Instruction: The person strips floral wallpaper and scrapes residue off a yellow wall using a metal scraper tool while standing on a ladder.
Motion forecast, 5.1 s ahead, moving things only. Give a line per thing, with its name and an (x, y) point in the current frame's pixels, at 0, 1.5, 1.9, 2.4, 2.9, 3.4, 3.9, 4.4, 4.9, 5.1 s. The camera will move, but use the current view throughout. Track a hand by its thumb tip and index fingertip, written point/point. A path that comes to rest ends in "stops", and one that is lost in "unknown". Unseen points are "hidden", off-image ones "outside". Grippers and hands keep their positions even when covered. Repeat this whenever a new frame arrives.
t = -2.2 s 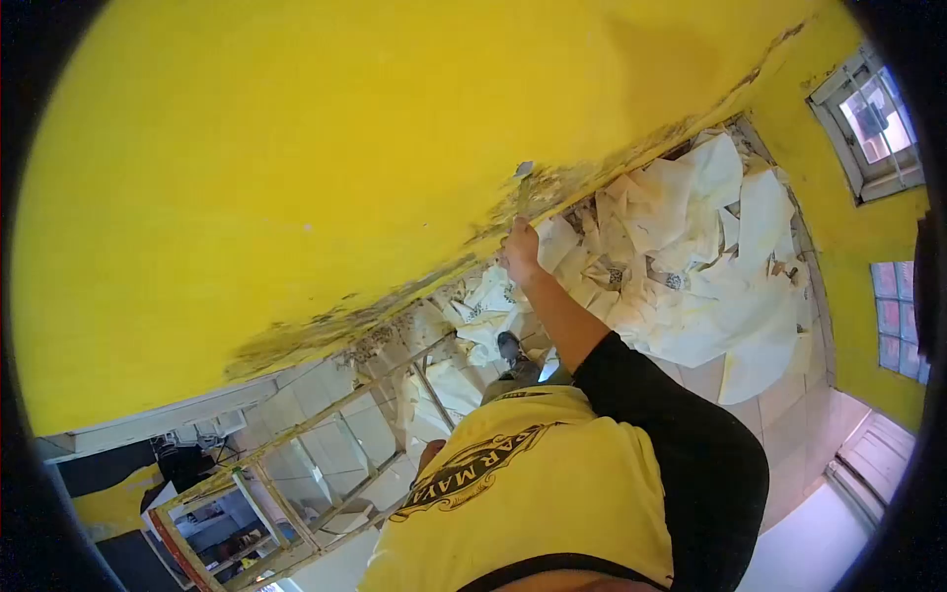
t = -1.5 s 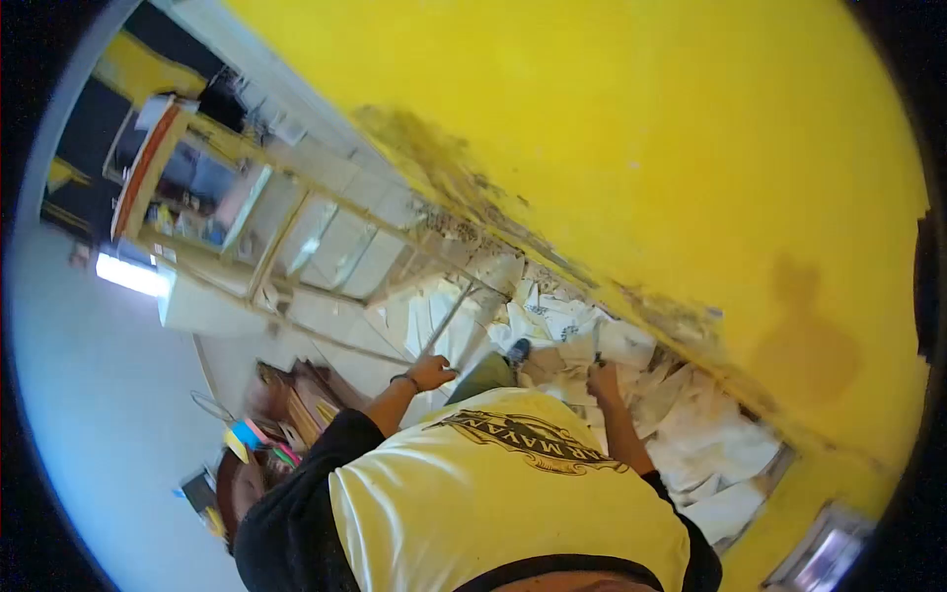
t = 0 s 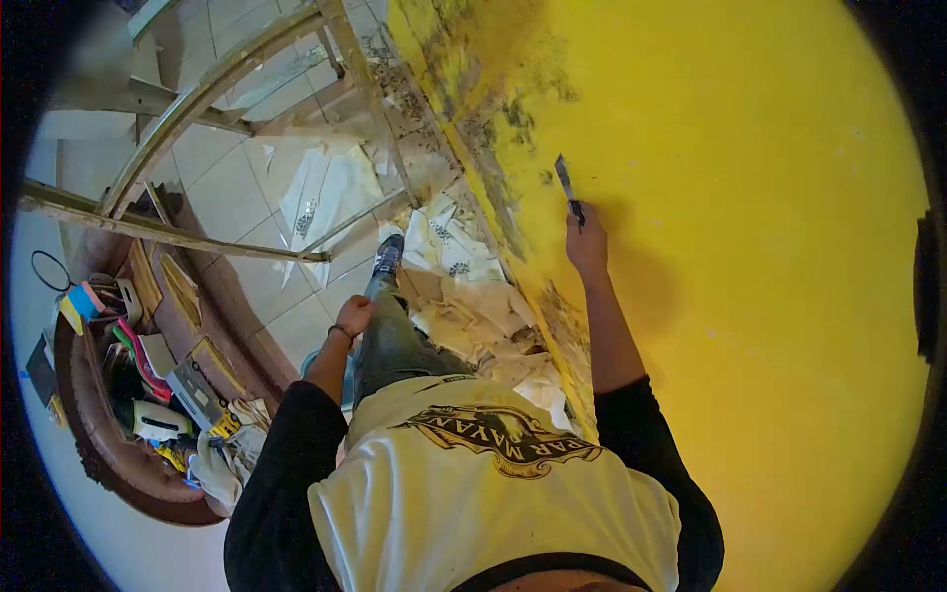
metal scraper with dark handle: (570, 192) (456, 60) (479, 144) (509, 268) hidden hidden hidden hidden hidden hidden
left hand: (375, 306)/(370, 304) (420, 356)/(393, 336) (429, 353)/(402, 336) (424, 358)/(399, 339) (486, 155)/(487, 153) (537, 79)/(525, 86) (660, 116)/(611, 95) (821, 456)/(873, 444) unknown
right hand: (573, 213)/(578, 202) (457, 62)/(467, 51) (477, 72)/(478, 55) (511, 274)/(519, 268) (530, 411)/(532, 417) (505, 421)/(504, 426) (494, 426)/(492, 428) (555, 415)/(553, 414) (588, 419)/(586, 416) (570, 418)/(568, 415)

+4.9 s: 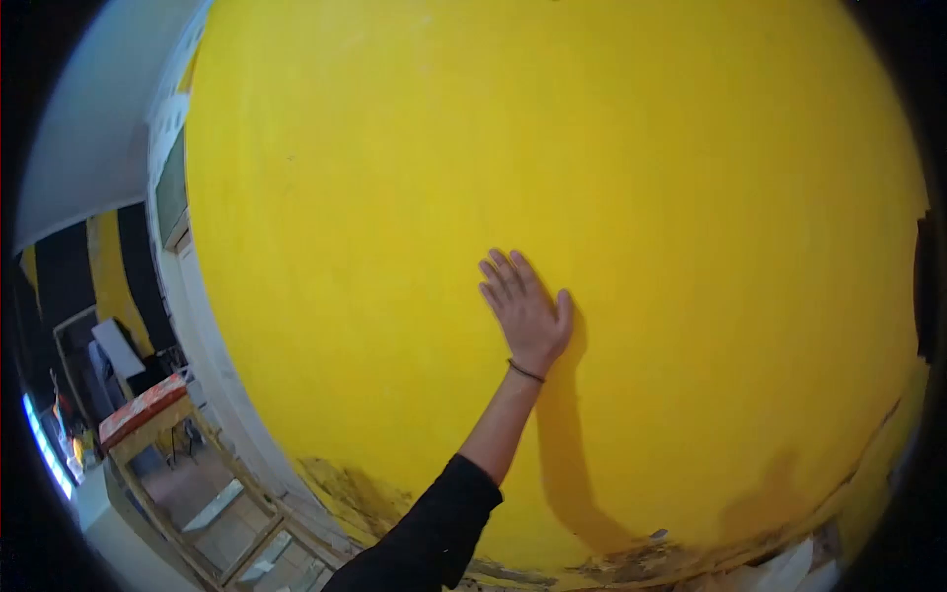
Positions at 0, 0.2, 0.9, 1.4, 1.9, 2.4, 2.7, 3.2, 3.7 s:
metal scraper with dark handle: hidden hidden (781, 485) (817, 209) (766, 510) outside outside outside outside
left hand: (561, 291)/(512, 253) (586, 347)/(552, 303) (702, 299)/(717, 238) (756, 211)/(746, 154) (821, 212)/(812, 154) (791, 403)/(814, 361) (707, 511)/(717, 500) outside (574, 554)/(583, 531)
right hand: (694, 571)/(695, 572) (693, 586)/(692, 587) (760, 504)/(783, 488) (807, 244)/(820, 221) (750, 528)/(771, 511) outside outside unknown

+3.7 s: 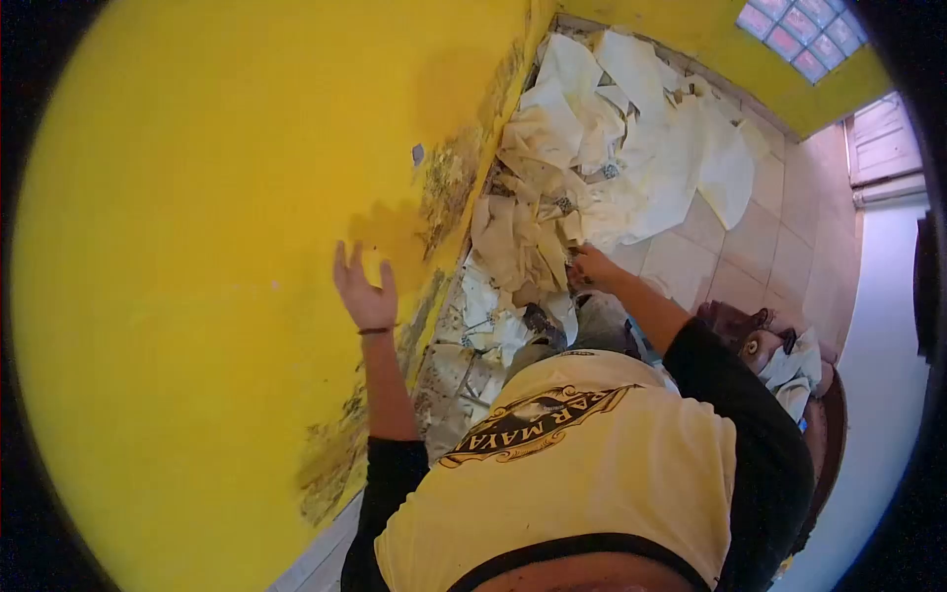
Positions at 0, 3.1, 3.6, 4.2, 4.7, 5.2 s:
metal scraper with dark handle: (571, 249) hidden hidden (506, 102) (503, 108) (510, 87)

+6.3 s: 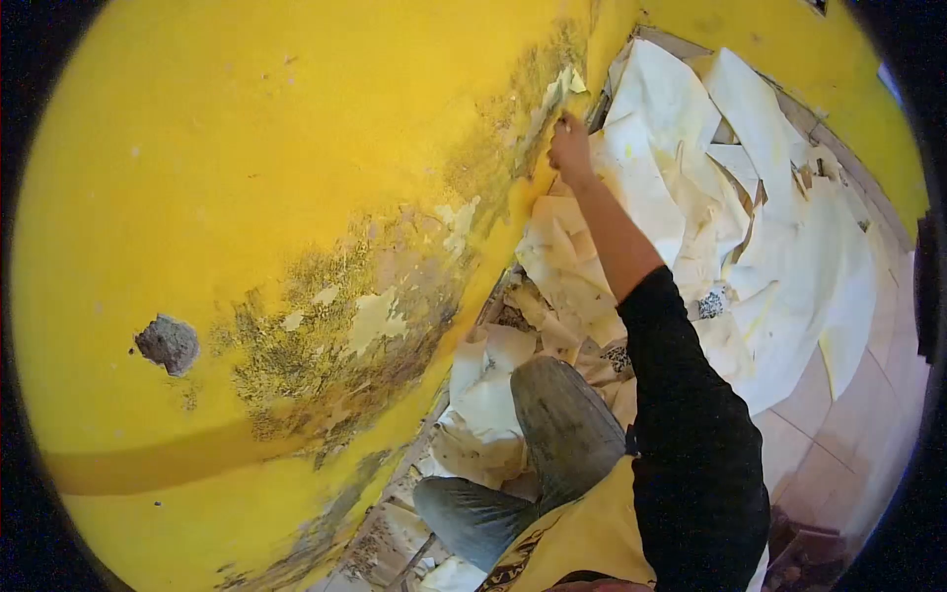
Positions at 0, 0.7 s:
metal scraper with dark handle: (564, 114) (572, 78)
right hand: (556, 120)/(552, 118) (562, 90)/(563, 76)

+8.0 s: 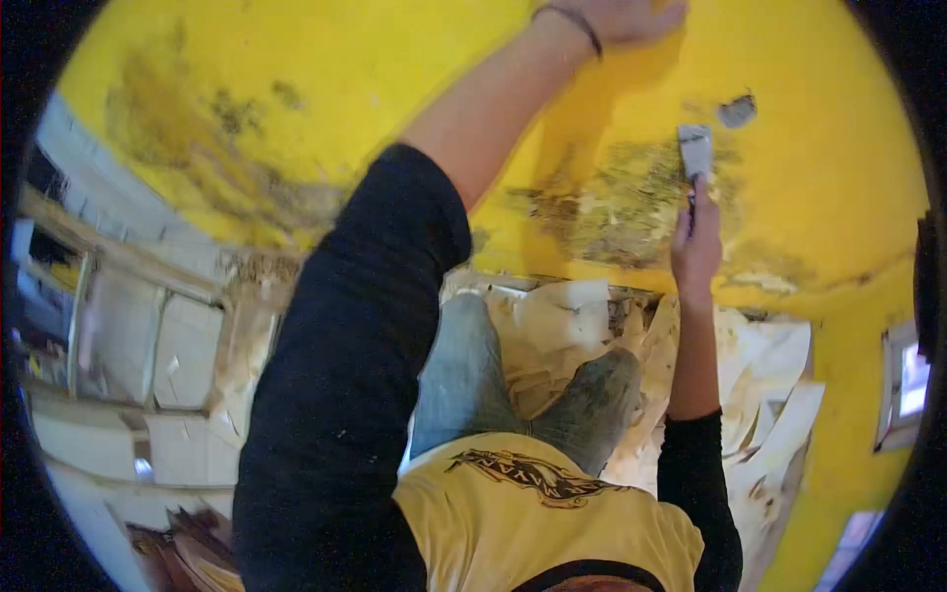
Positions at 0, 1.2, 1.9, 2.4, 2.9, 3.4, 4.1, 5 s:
metal scraper with dark handle: (695, 175) (453, 210) (377, 205) (367, 199) (344, 219) (339, 210) (318, 219) (307, 231)
left hand: outside (467, 221)/(491, 217) (379, 202)/(397, 209) (364, 195)/(388, 198) (335, 212)/(362, 215) (330, 206)/(355, 213) (304, 211)/(321, 213) (291, 220)/(300, 221)
right hand: (686, 209)/(700, 176) (485, 229)/(452, 207) (389, 21)/outside (379, 25)/outside (390, 13)/outside (387, 16)/outside (386, 20)/outside (371, 25)/outside

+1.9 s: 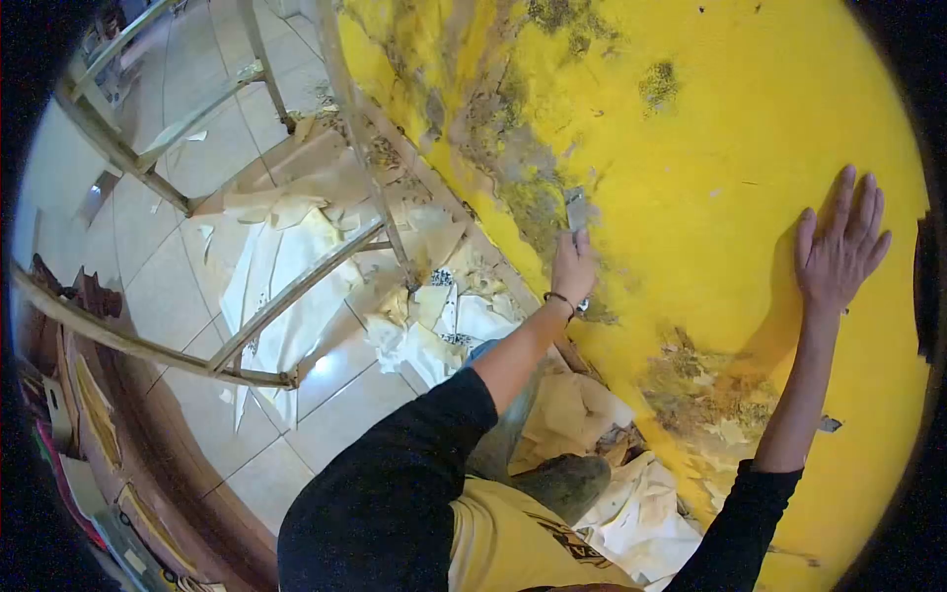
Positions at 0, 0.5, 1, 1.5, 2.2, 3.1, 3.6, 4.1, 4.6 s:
metal scraper with dark handle: (577, 225) (575, 212) (525, 196) (538, 190) (499, 168) (465, 159) (443, 152) (447, 158) (440, 167)
left hand: (585, 229)/(586, 244) (580, 209)/(590, 230) (522, 181)/(546, 211) (534, 178)/(551, 209) (491, 146)/(509, 168) (458, 134)/(468, 144) (441, 141)/(449, 152) (444, 143)/(451, 160) (436, 149)/(447, 158)
right hand: (814, 203)/(848, 166) (811, 199)/(844, 160) (818, 199)/(845, 162) (817, 199)/(847, 162) (816, 203)/(847, 164) (813, 196)/(843, 156) (809, 191)/(837, 147) (810, 202)/(839, 164) (810, 197)/(839, 162)

